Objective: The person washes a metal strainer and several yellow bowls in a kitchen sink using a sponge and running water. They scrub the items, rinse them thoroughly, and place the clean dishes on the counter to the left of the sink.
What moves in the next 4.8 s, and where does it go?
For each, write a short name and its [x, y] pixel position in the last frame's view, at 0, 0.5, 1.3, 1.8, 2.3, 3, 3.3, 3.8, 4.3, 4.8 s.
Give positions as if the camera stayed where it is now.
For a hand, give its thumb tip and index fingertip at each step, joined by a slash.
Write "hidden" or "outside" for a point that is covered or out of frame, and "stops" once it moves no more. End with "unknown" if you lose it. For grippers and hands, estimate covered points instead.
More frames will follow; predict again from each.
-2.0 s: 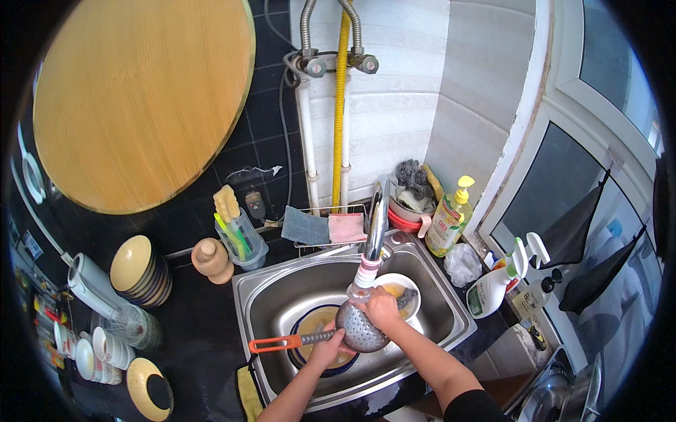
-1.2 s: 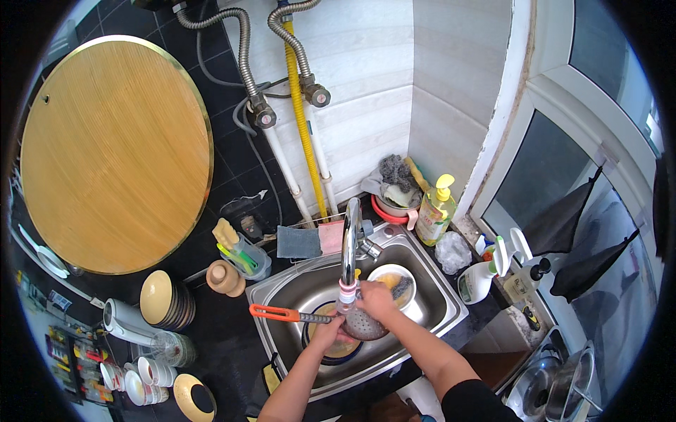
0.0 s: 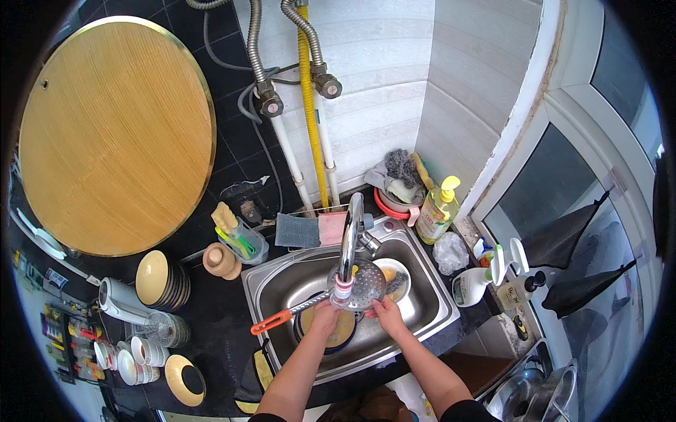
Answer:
metal strainer with orange handle: [361, 287] [379, 287] [381, 289] [439, 292] [421, 289] [389, 284] [367, 293] [333, 305] [323, 296] [340, 297]
left hand: [342, 301]/[340, 293] [358, 294]/[355, 289] [349, 298]/[353, 293] [357, 293]/[365, 291] [316, 287]/[341, 286] [310, 283]/[331, 281] [284, 292]/[306, 291] [260, 305]/[279, 299] [258, 308]/[268, 299] [277, 309]/[287, 307]
right hand: [373, 300]/[370, 301] [392, 306]/[389, 304] [398, 312]/[394, 310] [456, 313]/[452, 315] [436, 313]/[431, 313] [408, 303]/[402, 305] [382, 311]/[381, 305] [360, 306]/[358, 310] [350, 300]/[348, 299] [368, 303]/[364, 299]

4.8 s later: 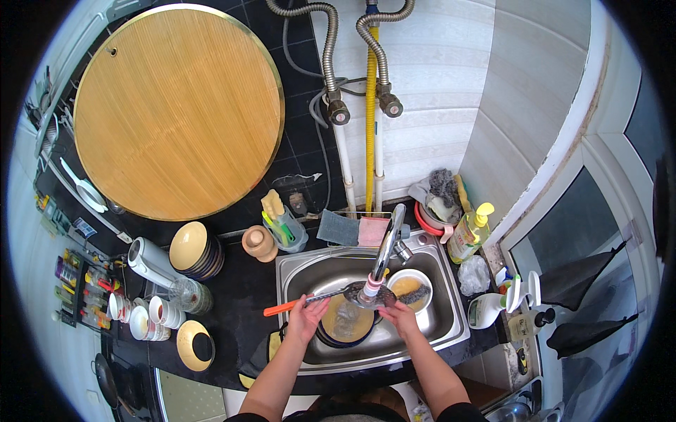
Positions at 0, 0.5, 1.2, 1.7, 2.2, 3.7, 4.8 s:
metal strainer with orange handle: [364, 296] [375, 307] [361, 305] [361, 313] [361, 295] [400, 299] [433, 303]
left hand: [304, 296]/[313, 296] [315, 301]/[327, 296] [349, 307]/[355, 300] [349, 308]/[355, 301] [344, 292]/[349, 284] [365, 296]/[374, 291] [364, 292]/[370, 286]
right hand: [388, 308]/[386, 304] [398, 305]/[395, 295] [363, 298]/[374, 285] [360, 284]/[362, 280] [376, 299]/[388, 287] [418, 318]/[418, 309] [446, 329]/[457, 309]

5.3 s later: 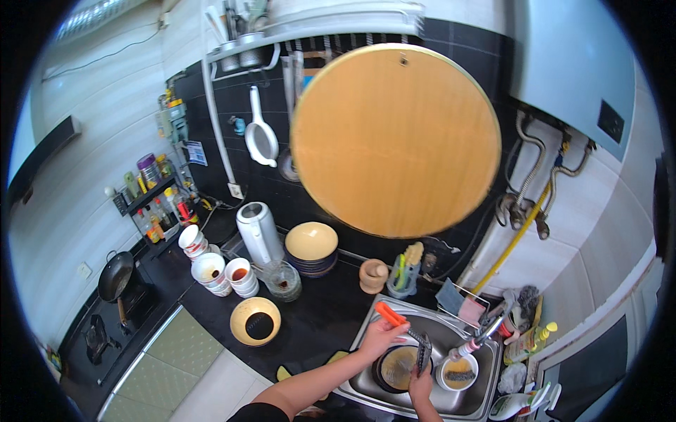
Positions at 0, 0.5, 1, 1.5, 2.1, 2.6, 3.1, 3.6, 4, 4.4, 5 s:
metal strainer with orange handle: [424, 352] [386, 312] [314, 227] [272, 191] [286, 174] [303, 170] [306, 172] [361, 70] [340, 57] [319, 45] hidden
large round wooden board: [395, 140] [395, 140] [395, 140] [395, 140] [405, 146] [405, 145] [409, 150] [400, 145] stops
left hand: [405, 326]/[405, 319] [349, 308]/[351, 304] [278, 254]/[306, 255] [241, 214]/[254, 207] [250, 195]/[263, 191] [269, 187]/[282, 181] [279, 192]/[288, 190] [327, 207]/[333, 205] [340, 285]/[344, 282] [357, 354]/[363, 342] [357, 356]/[359, 348]
right hand: [414, 370]/[425, 361] [404, 328]/[402, 327] [315, 243]/[312, 248] [313, 182]/[319, 163] [330, 110]/[312, 86] [328, 115]/[308, 87] [332, 117]/[310, 90] [331, 123]/[307, 97] [373, 265]/[363, 231] [405, 399]/[413, 390] [425, 401]/[429, 393]

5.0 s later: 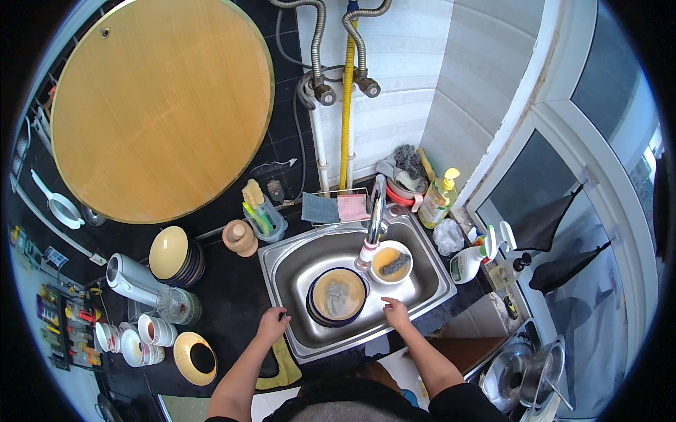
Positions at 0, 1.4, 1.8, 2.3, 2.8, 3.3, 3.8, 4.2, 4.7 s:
steel wool scourer: [394, 265] [355, 220] [345, 211] stops
small gray dishcloth: [337, 295] [337, 295] [337, 295] [344, 296] [357, 278] [388, 266] [433, 201] [438, 194] [437, 200]
left hand: [289, 319]/[285, 311] [330, 310]/[328, 307] [330, 310]/[326, 299] [345, 295]/[345, 294] [355, 275]/[355, 277] [389, 260]/[386, 266] [428, 202]/[427, 197] [432, 194]/[433, 190] [431, 205]/[429, 198]
right hand: [386, 308]/[383, 299] [372, 225]/[362, 210] [379, 251]/[372, 241] [374, 305]/[368, 300] [394, 284]/[389, 277] [411, 216]/[409, 211] [445, 169]/[443, 170] [445, 171]/[443, 173] [448, 167]/[450, 159]

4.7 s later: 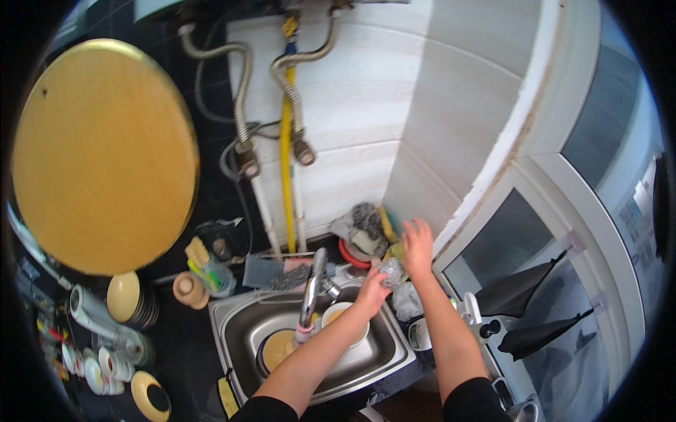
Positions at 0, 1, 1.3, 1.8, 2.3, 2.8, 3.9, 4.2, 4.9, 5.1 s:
small gray dishcloth: [390, 271] hidden hidden hidden [314, 342] [303, 347] [306, 329] [293, 328] [296, 326] [288, 355]
yellow bowl with blue rim: [282, 351] [280, 366] [286, 369] [282, 358] [275, 365] [296, 358] [301, 372] [300, 372] [298, 369] [286, 361]
left hand: [385, 273]/[385, 264] [275, 361]/[267, 351] [271, 354]/[264, 345] [279, 348]/[276, 341] [268, 352]/[255, 334] [278, 344]/[282, 335] [292, 351]/[301, 342] [292, 353]/[300, 343] [285, 345]/[296, 337] [268, 343]/[281, 333]
right hand: [406, 233]/[409, 223] [319, 348]/[328, 348] [316, 340]/[322, 341] [316, 335]/[315, 328] [310, 334]/[312, 333] [308, 350]/[302, 344] [313, 333]/[308, 327] [296, 334]/[290, 325] [298, 329]/[298, 323] [291, 358]/[286, 350]

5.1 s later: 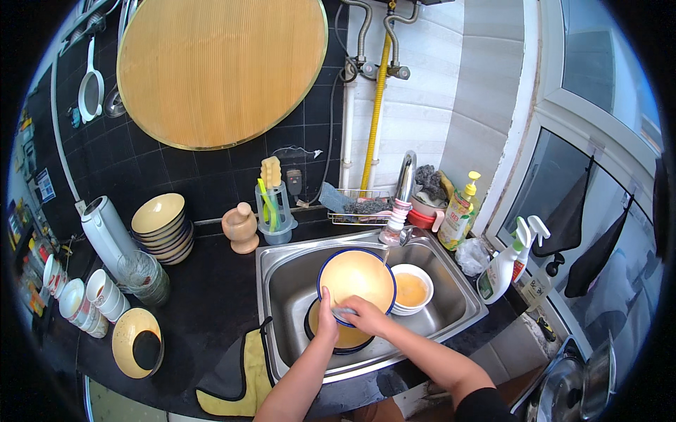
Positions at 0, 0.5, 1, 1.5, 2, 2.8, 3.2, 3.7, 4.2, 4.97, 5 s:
small gray dishcloth: [343, 312] [343, 314] [358, 295] [372, 278] [377, 275] [389, 260] [393, 254] [352, 290] [398, 262] [355, 292] [360, 292]
yellow bowl with blue rim: [357, 286] [350, 287] [366, 278] [346, 298] [338, 287] [375, 287] [371, 281] [351, 278] [365, 279] [359, 284] [358, 283]
left hand: [323, 289]/[337, 287] [314, 288]/[330, 285] [323, 287]/[328, 288] [308, 291]/[321, 289] [297, 286]/[312, 281] [335, 272]/[350, 272] [333, 271]/[347, 270] [311, 280]/[327, 276] [325, 271]/[342, 268] [315, 283]/[333, 279] [314, 283]/[331, 278]
right hand: [347, 314]/[342, 304] [341, 332]/[343, 309] [390, 271]/[382, 279] [375, 285]/[378, 269] [378, 282]/[378, 270] [353, 286]/[348, 260] [393, 255]/[391, 251] [349, 314]/[348, 291] [401, 264]/[396, 262] [364, 306]/[358, 294] [368, 305]/[363, 293]

